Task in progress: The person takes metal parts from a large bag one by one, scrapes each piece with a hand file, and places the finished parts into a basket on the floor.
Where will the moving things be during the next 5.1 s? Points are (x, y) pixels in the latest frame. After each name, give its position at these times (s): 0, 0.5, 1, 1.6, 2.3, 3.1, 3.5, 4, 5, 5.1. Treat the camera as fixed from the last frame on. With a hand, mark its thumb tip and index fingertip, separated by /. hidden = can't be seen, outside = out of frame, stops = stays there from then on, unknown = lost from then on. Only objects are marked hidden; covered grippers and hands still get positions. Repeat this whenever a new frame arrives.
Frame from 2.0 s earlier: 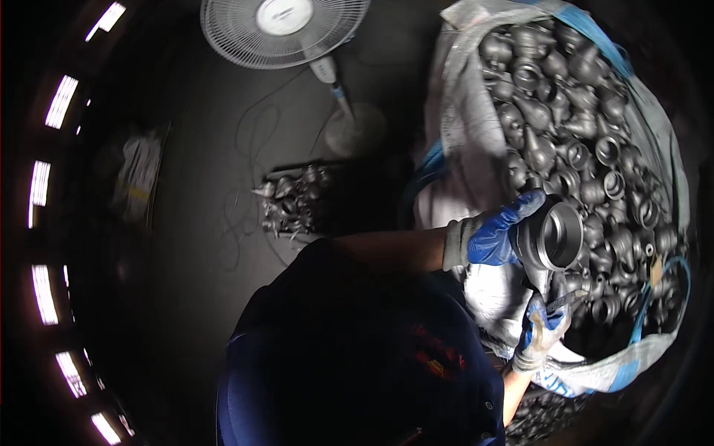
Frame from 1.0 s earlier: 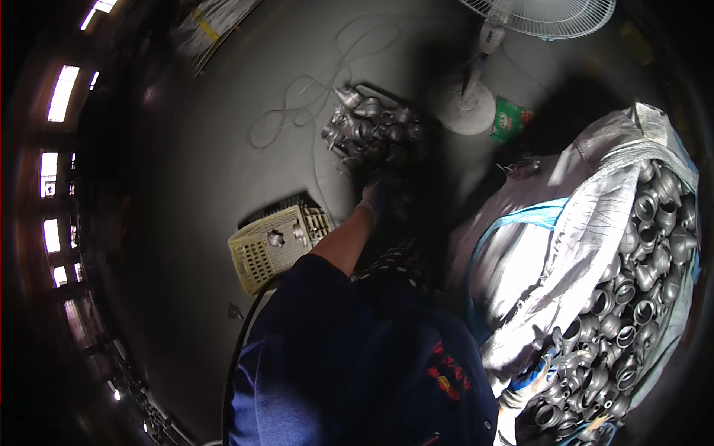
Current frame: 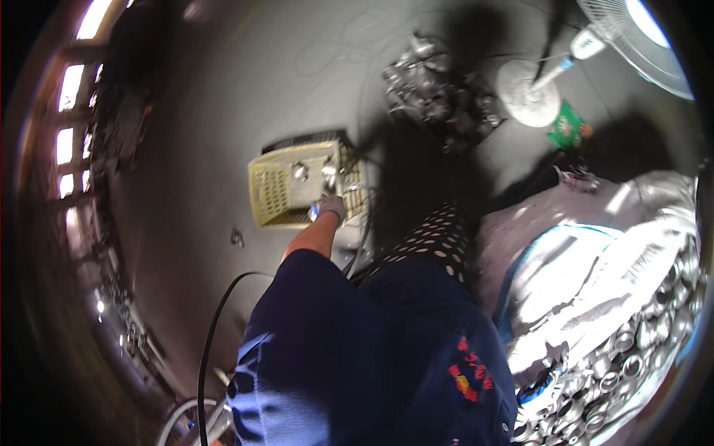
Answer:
flat metal hand file: (564, 394) (560, 399) (511, 399) (488, 392) (496, 393) (517, 445) outside outside outside outside
gray cast metal spouted part: hidden hidden (610, 352) (590, 393) (592, 388) (554, 418) (548, 422) (541, 427) stops
left hand: (341, 209)/(341, 205) (595, 207)/(604, 200) (624, 347)/(625, 346) (579, 393)/(593, 391) (604, 390)/(597, 387) (591, 413)/(578, 413) (582, 401)/(577, 406) (564, 414)/(567, 420) (553, 416)/(549, 410) (552, 420)/(548, 414)
right hand: (566, 347)/(572, 332) (552, 392)/(560, 376) (516, 398)/(521, 382) (492, 387)/(496, 376) (500, 390)/(505, 379) (519, 439)/(526, 429) outside/(525, 438) outside outside outside

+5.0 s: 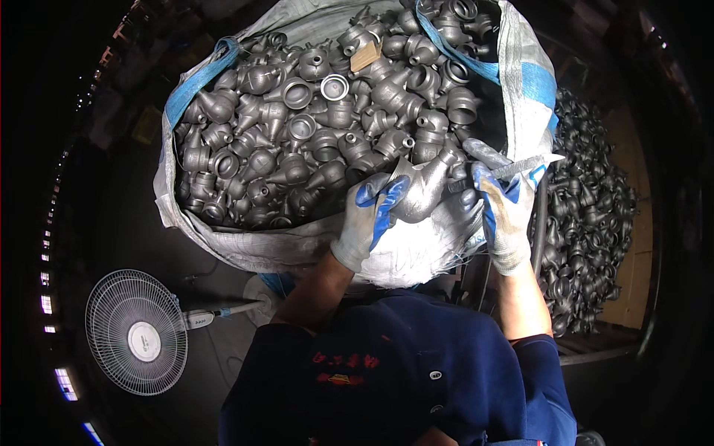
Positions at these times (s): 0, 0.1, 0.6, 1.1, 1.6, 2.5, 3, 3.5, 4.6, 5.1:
flat metal hand file: (519, 167) (516, 171) (488, 179) (513, 172) (502, 170) (446, 172) hidden hidden (443, 225) (441, 228)
gray cast metal spouted part: (418, 187) (419, 188) (414, 189) (430, 188) (444, 201) (334, 335) (337, 364) (314, 381) hidden hidden
gray cast metal spouted part: hidden hidden hidden hidden hidden hidden hidden hidden (393, 186) (405, 163)
left hand: (397, 185)/(401, 187) (399, 187)/(404, 186) (390, 184)/(400, 189) (402, 191)/(407, 182) (422, 210)/(427, 199) (323, 340)/(323, 333) (345, 377)/(339, 375) (311, 374)/(311, 376) (354, 196)/(347, 180) (417, 159)/(407, 131)
right hand: (481, 170)/(471, 153) (464, 174)/(465, 148) (453, 193)/(450, 176) (503, 184)/(479, 167) (486, 191)/(477, 182) (444, 186)/(437, 181) (448, 170)/(447, 166) (454, 184)/(455, 179) (441, 241)/(431, 233) (441, 243)/(432, 235)

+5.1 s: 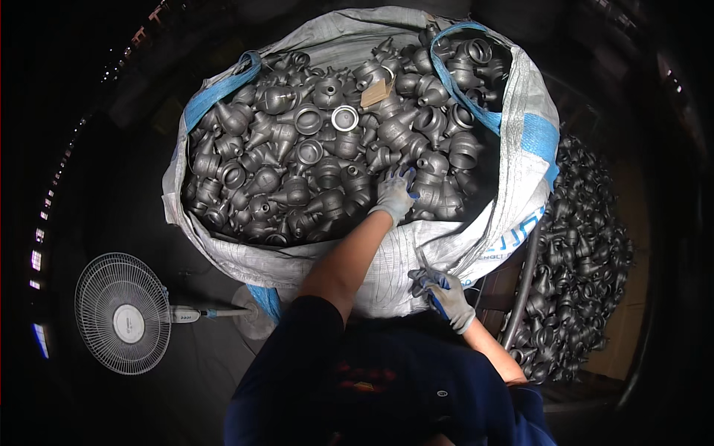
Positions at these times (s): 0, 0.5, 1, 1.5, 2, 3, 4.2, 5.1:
flat metal hand file: (426, 268) (438, 263) (450, 192) (428, 179) (425, 231) (454, 232) (445, 236) (447, 234)
gray cast metal spouted part: (402, 201) (383, 163) (393, 213) (394, 246) (390, 212) (390, 219) (401, 226) (391, 236)
left hand: (414, 198)/(409, 169) (360, 161)/(365, 148) (354, 193)/(365, 186) (386, 203)/(421, 217) (392, 209)/(397, 188) (356, 199)/(370, 186) (375, 207)/(384, 186) (372, 204)/(375, 192)
right hand: (424, 282)/(417, 274) (426, 277)/(421, 269) (430, 216)/(426, 200) (419, 208)/(413, 196) (411, 258)/(402, 248) (431, 249)/(428, 232) (447, 246)/(425, 258) (434, 250)/(425, 255)

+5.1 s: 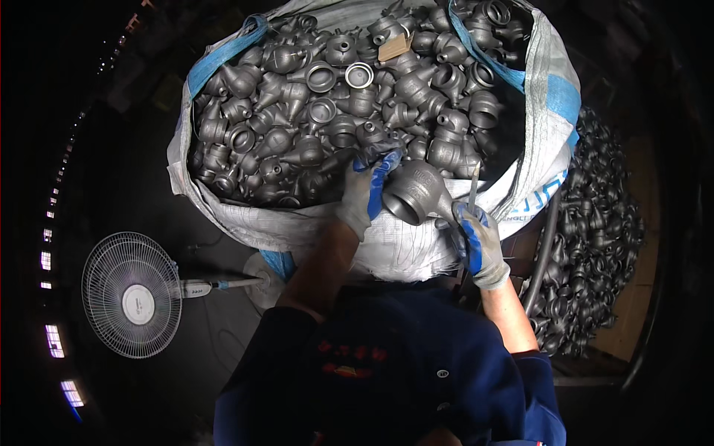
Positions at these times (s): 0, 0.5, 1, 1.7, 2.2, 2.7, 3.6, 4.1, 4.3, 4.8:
flat metal hand file: (473, 192) (572, 274) (561, 264) (543, 247) (496, 220) (470, 147) (449, 189) (471, 187) stops
gray cast metal spouted part: (415, 192) (554, 259) (568, 282) hidden hidden hidden hidden hidden hidden hidden
gray cast metal spouted part: hidden (406, 174) (406, 174) (404, 174) (366, 162) (402, 166) (395, 167) (408, 167) (411, 175) (411, 176)
left hand: (394, 159)/(396, 147) (392, 150)/(397, 142) (400, 152)/(396, 136) (386, 164)/(385, 155) (350, 168)/(349, 148) (362, 159)/(369, 141) (381, 149)/(409, 142) (388, 160)/(401, 143) (399, 170)/(404, 144) (381, 158)/(396, 134)
right hand: (460, 208)/(449, 214) (570, 285)/(556, 280) (575, 285)/(569, 275) (529, 254)/(515, 252) (481, 230)/(474, 226) (449, 173)/(442, 164) (438, 208)/(427, 207) (450, 210)/(441, 201) (448, 212)/(442, 199) (456, 209)/(448, 198)

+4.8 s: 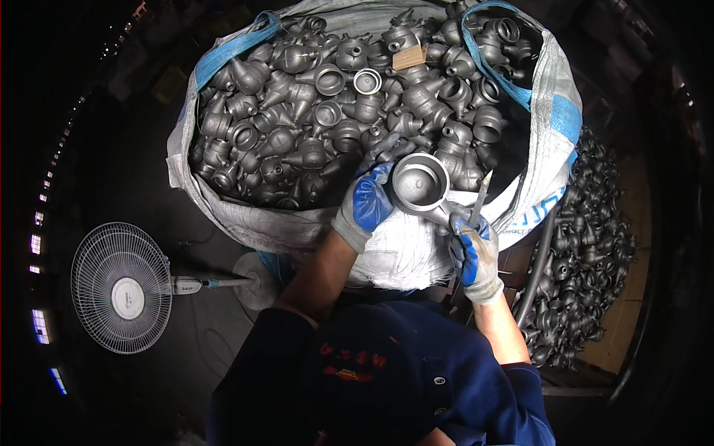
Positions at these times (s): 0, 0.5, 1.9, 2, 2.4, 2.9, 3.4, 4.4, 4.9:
flat metal hand file: (480, 201) (487, 203) (472, 205) (471, 206) (465, 214) (543, 276) (524, 252) (468, 192) (421, 151)
gray cast metal spouted part: (422, 185) (423, 187) (425, 194) (422, 195) (416, 212) (525, 260) (569, 297) hidden hidden
gray cast metal spouted part: hidden hidden hidden hidden hidden hidden hidden (402, 163) (394, 176)
left hand: (389, 166)/(405, 143) (393, 172)/(400, 157) (397, 169)/(405, 150) (397, 169)/(404, 152) (398, 180)/(403, 168) (404, 183)/(407, 176) (389, 192)/(390, 184) (358, 169)/(364, 160) (346, 177)/(364, 165)
right hand: (460, 220)/(452, 209) (461, 219)/(459, 198) (472, 216)/(452, 227) (468, 220)/(450, 226) (452, 237)/(445, 230) (540, 294)/(528, 292) (580, 297)/(579, 294) (457, 209)/(445, 201) (413, 170)/(417, 151)

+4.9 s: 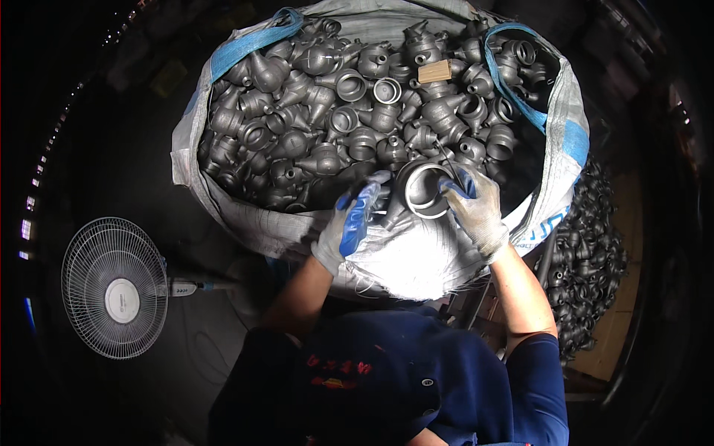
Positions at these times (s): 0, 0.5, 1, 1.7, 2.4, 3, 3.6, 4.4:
flat metal hand file: (451, 167) (449, 202) (467, 210) (477, 209) (470, 209) (463, 209) stops
gray cast metal spouted part: (422, 190) (400, 186) (405, 182) (415, 189) (420, 191) (425, 193) (425, 199) (412, 204)
left hand: (374, 187)/(389, 176) (361, 151)/(413, 151) (378, 163)/(398, 154) (384, 166)/(402, 155) (389, 166)/(399, 155) (402, 170)/(412, 157) (403, 175)/(416, 159) (384, 175)/(389, 167)
right hand: (443, 185)/(446, 166) (439, 214)/(433, 206) (437, 231)/(435, 216) (446, 229)/(448, 205) (453, 227)/(446, 210) (457, 226)/(440, 233) (463, 229)/(439, 242) (450, 230)/(439, 227)

